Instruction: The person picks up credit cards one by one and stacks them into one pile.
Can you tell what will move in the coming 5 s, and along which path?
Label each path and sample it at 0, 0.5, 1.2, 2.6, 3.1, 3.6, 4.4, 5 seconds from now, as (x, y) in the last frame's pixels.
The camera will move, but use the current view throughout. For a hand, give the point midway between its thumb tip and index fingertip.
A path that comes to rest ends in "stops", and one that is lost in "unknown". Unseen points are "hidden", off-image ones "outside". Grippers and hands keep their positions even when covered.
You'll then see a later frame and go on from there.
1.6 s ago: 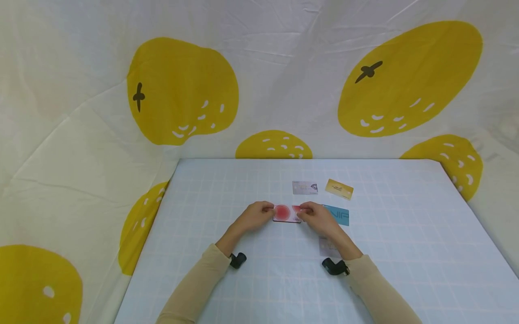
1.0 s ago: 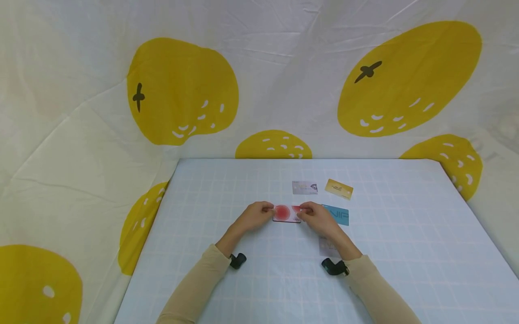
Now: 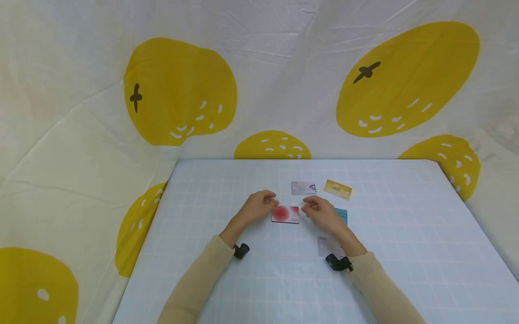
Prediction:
pale lilac card: (303, 188) (303, 188) (304, 187) (303, 187) (305, 187) (303, 188) (291, 199) (286, 207)
left hand: (276, 201) (286, 189) (291, 187) (292, 187) (294, 187) (291, 188) (279, 200) (273, 204)
right hand: (303, 206) (315, 188) (315, 187) (315, 187) (316, 186) (315, 187) (305, 198) (300, 206)

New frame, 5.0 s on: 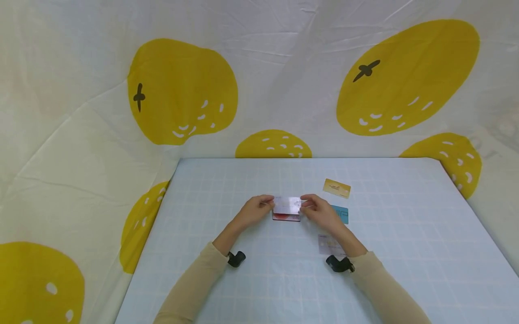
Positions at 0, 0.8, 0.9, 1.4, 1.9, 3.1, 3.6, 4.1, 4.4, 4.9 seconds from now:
left hand: (274, 202) (273, 206) (274, 206) (274, 207) (275, 207) (291, 194) (314, 188) (325, 184) stops
right hand: (301, 204) (299, 210) (299, 210) (299, 211) (298, 211) (313, 201) (338, 191) (350, 189) stops

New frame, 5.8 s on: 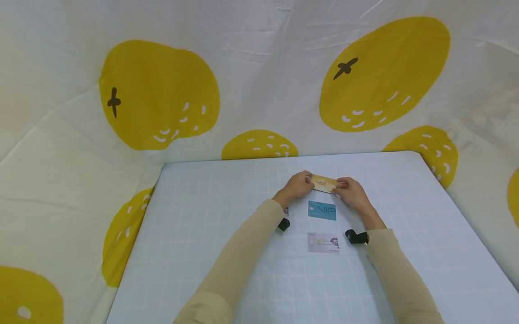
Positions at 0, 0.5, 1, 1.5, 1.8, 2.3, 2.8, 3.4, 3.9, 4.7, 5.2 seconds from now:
gold card: (324, 184) (320, 185) (309, 188) (297, 191) (291, 193) (279, 201) (272, 208) stops
left hand: (313, 181) (308, 180) (296, 182) (284, 187) (277, 189) (265, 197) (258, 205) (259, 208) (260, 208) (262, 204) (286, 200)
right hand: (337, 186) (334, 184) (323, 186) (310, 189) (304, 191) (293, 198) (287, 205) (287, 208) (286, 210) (291, 208) (308, 204)

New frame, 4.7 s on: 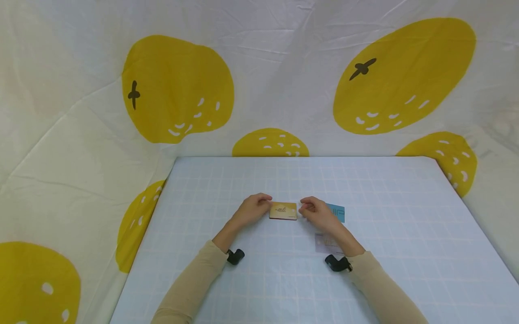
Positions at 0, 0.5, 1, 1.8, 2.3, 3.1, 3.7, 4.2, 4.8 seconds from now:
teal card: (334, 212) (334, 212) (334, 212) (334, 210) (334, 211) (334, 212) (334, 209) (321, 204) (296, 205)
left hand: (271, 202) (296, 200) (319, 203) (322, 210) (322, 210) (323, 208) (322, 206) (310, 201) (285, 204)
right hand: (300, 207) (318, 204) (336, 206) (344, 214) (345, 215) (346, 213) (348, 208) (337, 203) (313, 202)

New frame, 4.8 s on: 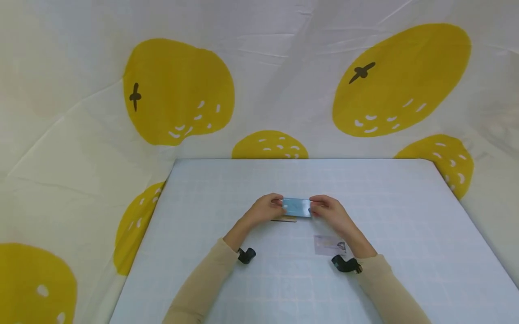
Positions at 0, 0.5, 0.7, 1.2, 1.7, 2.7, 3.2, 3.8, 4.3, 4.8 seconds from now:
teal card: (296, 207) (285, 207) (284, 207) (282, 210) stops
left hand: (285, 205) (274, 205) (273, 205) (272, 207) (272, 207) (271, 209) (283, 217) (314, 232) (320, 244) (319, 247)
right hand: (312, 204) (301, 204) (299, 204) (296, 207) (296, 208) (298, 208) (314, 212) (341, 222) (343, 241) (345, 250)

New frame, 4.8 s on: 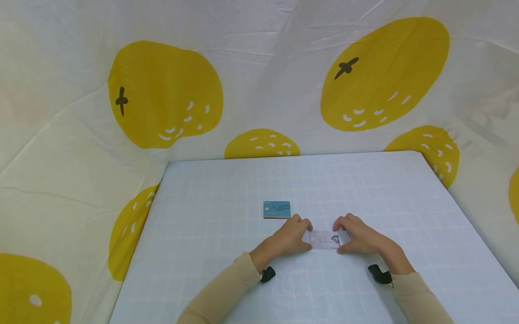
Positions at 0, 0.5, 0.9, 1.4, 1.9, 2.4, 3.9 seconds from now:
pale lilac card: (324, 239) (325, 238) (325, 238) (322, 233) (307, 217) (289, 207) (276, 208)
left hand: (313, 242) (312, 239) (312, 237) (307, 230) (293, 214) (274, 204) (263, 204)
right hand: (338, 244) (337, 240) (337, 234) (335, 226) (321, 212) (304, 203) (289, 205)

